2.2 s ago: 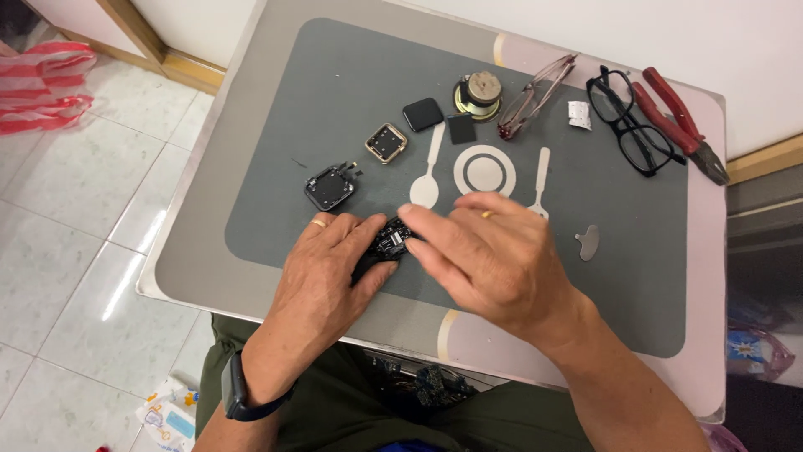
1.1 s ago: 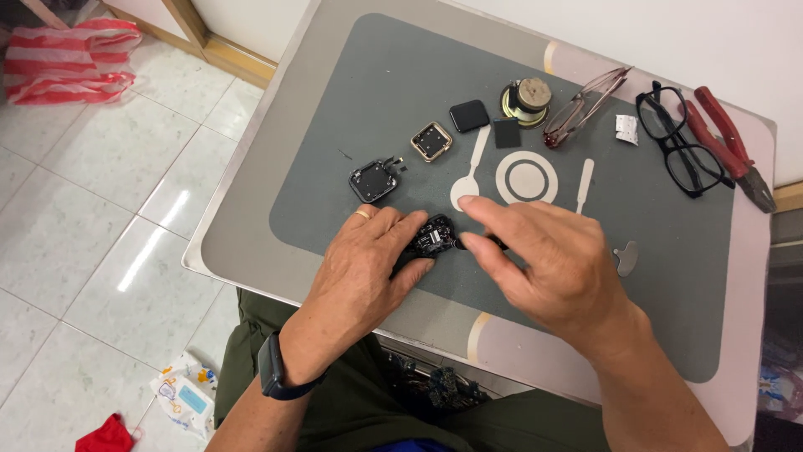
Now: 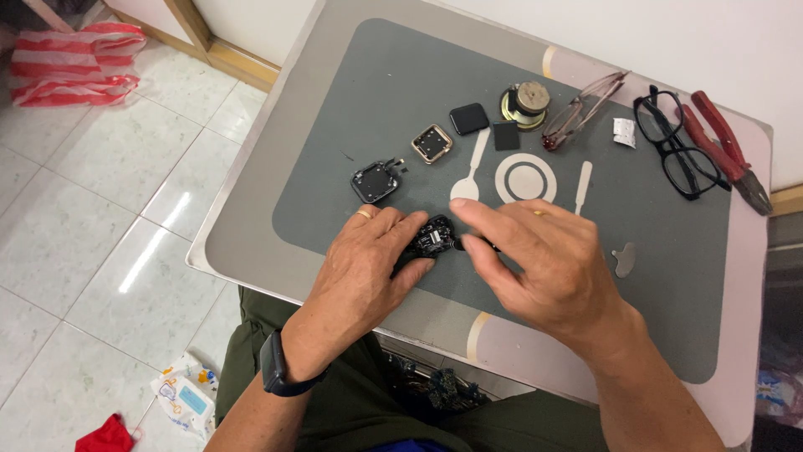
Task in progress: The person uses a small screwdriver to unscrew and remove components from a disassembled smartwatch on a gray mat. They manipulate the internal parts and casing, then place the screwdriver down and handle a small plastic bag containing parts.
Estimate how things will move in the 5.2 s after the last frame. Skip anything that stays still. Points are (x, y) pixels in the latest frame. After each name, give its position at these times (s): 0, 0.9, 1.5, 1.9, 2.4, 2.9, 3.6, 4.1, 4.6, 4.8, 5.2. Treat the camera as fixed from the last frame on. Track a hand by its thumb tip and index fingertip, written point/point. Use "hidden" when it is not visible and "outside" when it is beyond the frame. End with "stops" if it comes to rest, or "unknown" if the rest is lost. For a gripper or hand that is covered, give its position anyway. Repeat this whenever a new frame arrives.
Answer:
right hand: (470, 226)/(459, 205) (459, 234)/(457, 220) (460, 234)/(447, 223) (458, 231)/(458, 215) (473, 234)/(453, 212) (461, 235)/(459, 210) (466, 234)/(465, 213) (472, 233)/(453, 211) (471, 240)/(444, 219) (462, 231)/(468, 209) (473, 229)/(463, 216)

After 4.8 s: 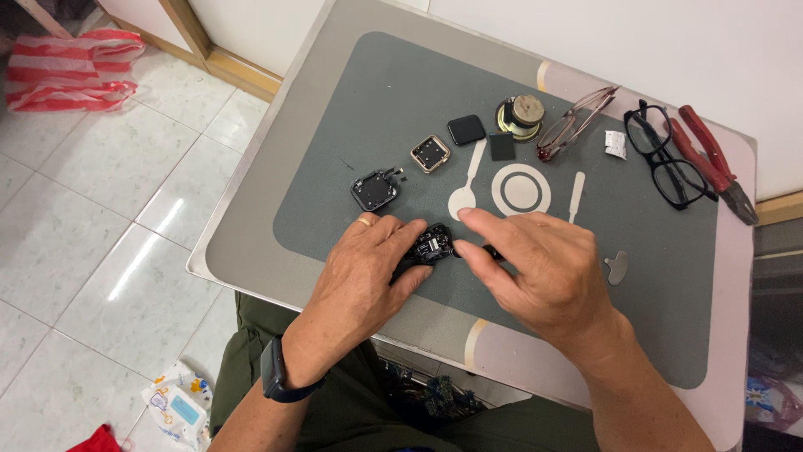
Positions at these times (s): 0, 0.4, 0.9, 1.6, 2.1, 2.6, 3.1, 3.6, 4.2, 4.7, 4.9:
small black screwdriver: (493, 252) (489, 250) (488, 253) (488, 256) (483, 252) (488, 254) (482, 252) (476, 250) (471, 250) (472, 244) (477, 246)
right hand: (460, 238)/(466, 217) (471, 236)/(461, 223) (473, 248)/(444, 229) (483, 242)/(456, 221) (479, 239)/(457, 224) (463, 246)/(465, 218) (473, 259)/(443, 232) (462, 247)/(463, 221) (467, 241)/(462, 227) (468, 235)/(467, 220) (462, 243)/(456, 225)

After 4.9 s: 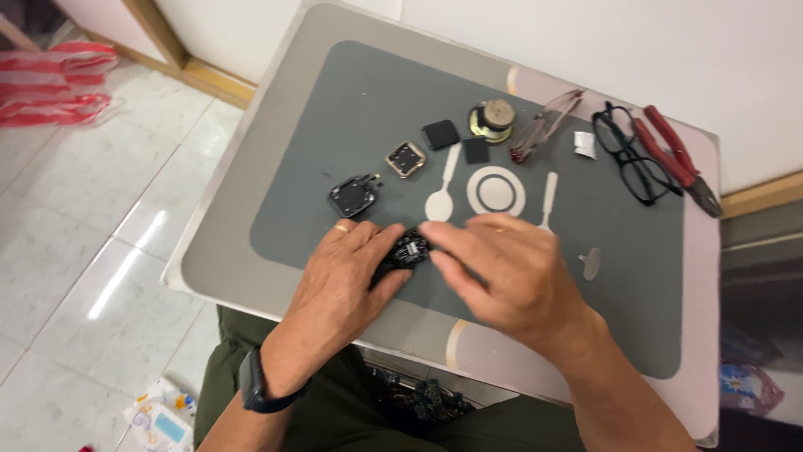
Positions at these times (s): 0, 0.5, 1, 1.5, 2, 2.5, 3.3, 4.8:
right hand: (434, 245)/(427, 227) (442, 236)/(434, 218) (438, 252)/(420, 231) (437, 240)/(438, 217) (445, 255)/(417, 234) (435, 243)/(433, 222) (443, 253)/(414, 231) (436, 240)/(426, 211)

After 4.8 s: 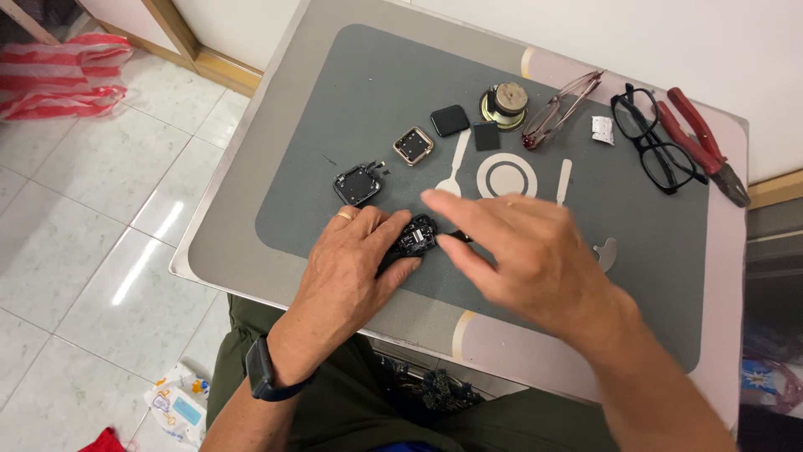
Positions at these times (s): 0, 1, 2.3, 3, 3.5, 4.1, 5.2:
open black smartwatch body with exposed circuitry: (415, 236) (415, 240) (419, 235) (416, 239) (412, 242) (407, 250) (415, 240)
right hand: (441, 231)/(431, 200) (464, 228)/(416, 215) (455, 234)/(415, 207) (451, 224)/(409, 203) (438, 231)/(411, 211) (456, 249)/(408, 224) (457, 237)/(422, 221)

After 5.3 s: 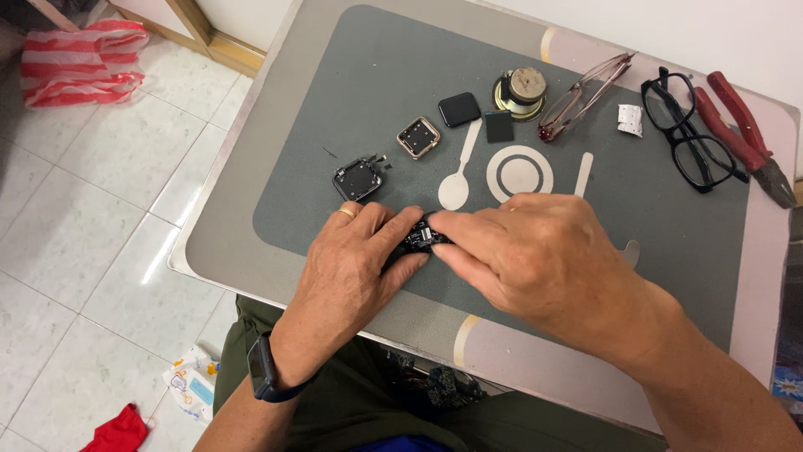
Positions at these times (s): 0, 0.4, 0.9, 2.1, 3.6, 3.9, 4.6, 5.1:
open black smartwatch body with exposed circuitry: (423, 235) (422, 233) (421, 238) (420, 237) (414, 241) (413, 242) (416, 241) (409, 246)
left hand: (424, 254)/(420, 211) (421, 257)/(417, 210) (417, 258)/(410, 228) (419, 262)/(410, 221) (419, 255)/(414, 213) (418, 254)/(413, 218) (420, 252)/(407, 232) (426, 251)/(415, 240)
right hand: (439, 245)/(440, 224) (439, 241)/(469, 255) (462, 230)/(411, 212) (466, 227)/(414, 210) (458, 223)/(405, 212) (460, 233)/(405, 215) (446, 233)/(413, 212) (430, 235)/(411, 207)

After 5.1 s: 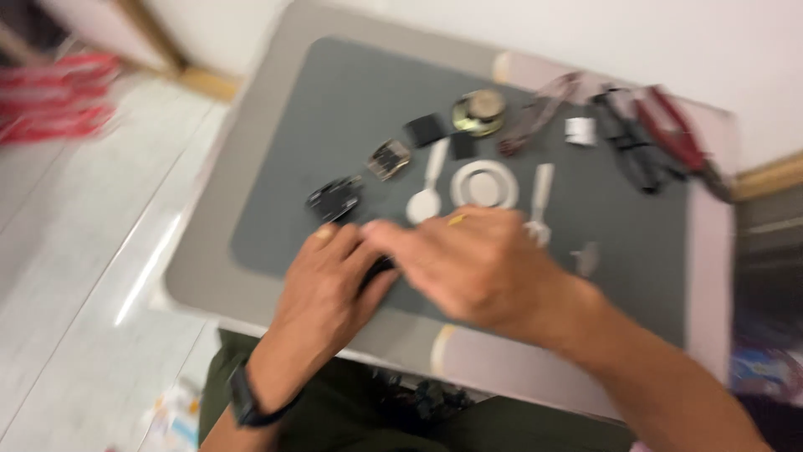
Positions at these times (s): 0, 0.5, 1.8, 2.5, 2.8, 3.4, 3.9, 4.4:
small black screwdriver: hidden (698, 142) hidden (739, 219) stops
small silver-white packet: (578, 131) (578, 131) (563, 207) (545, 228) (571, 231) (570, 230) (565, 243) (557, 238)
open black smartwatch body with exposed circuitry: (380, 264) (417, 241) stops
left hand: (399, 267)/(388, 256) (390, 283)/(386, 220) (558, 207)/(570, 193) (533, 221)/(542, 213) (555, 238)/(572, 224) (566, 262)/(558, 203) (550, 250)/(550, 219) (543, 245)/(549, 231)
right hand: (397, 251)/(377, 227) (570, 171)/(590, 129) (587, 218)/(587, 198) (565, 227)/(562, 208) (577, 236)/(583, 221) (586, 240)/(593, 236) (590, 255)/(580, 220) (550, 253)/(549, 241)

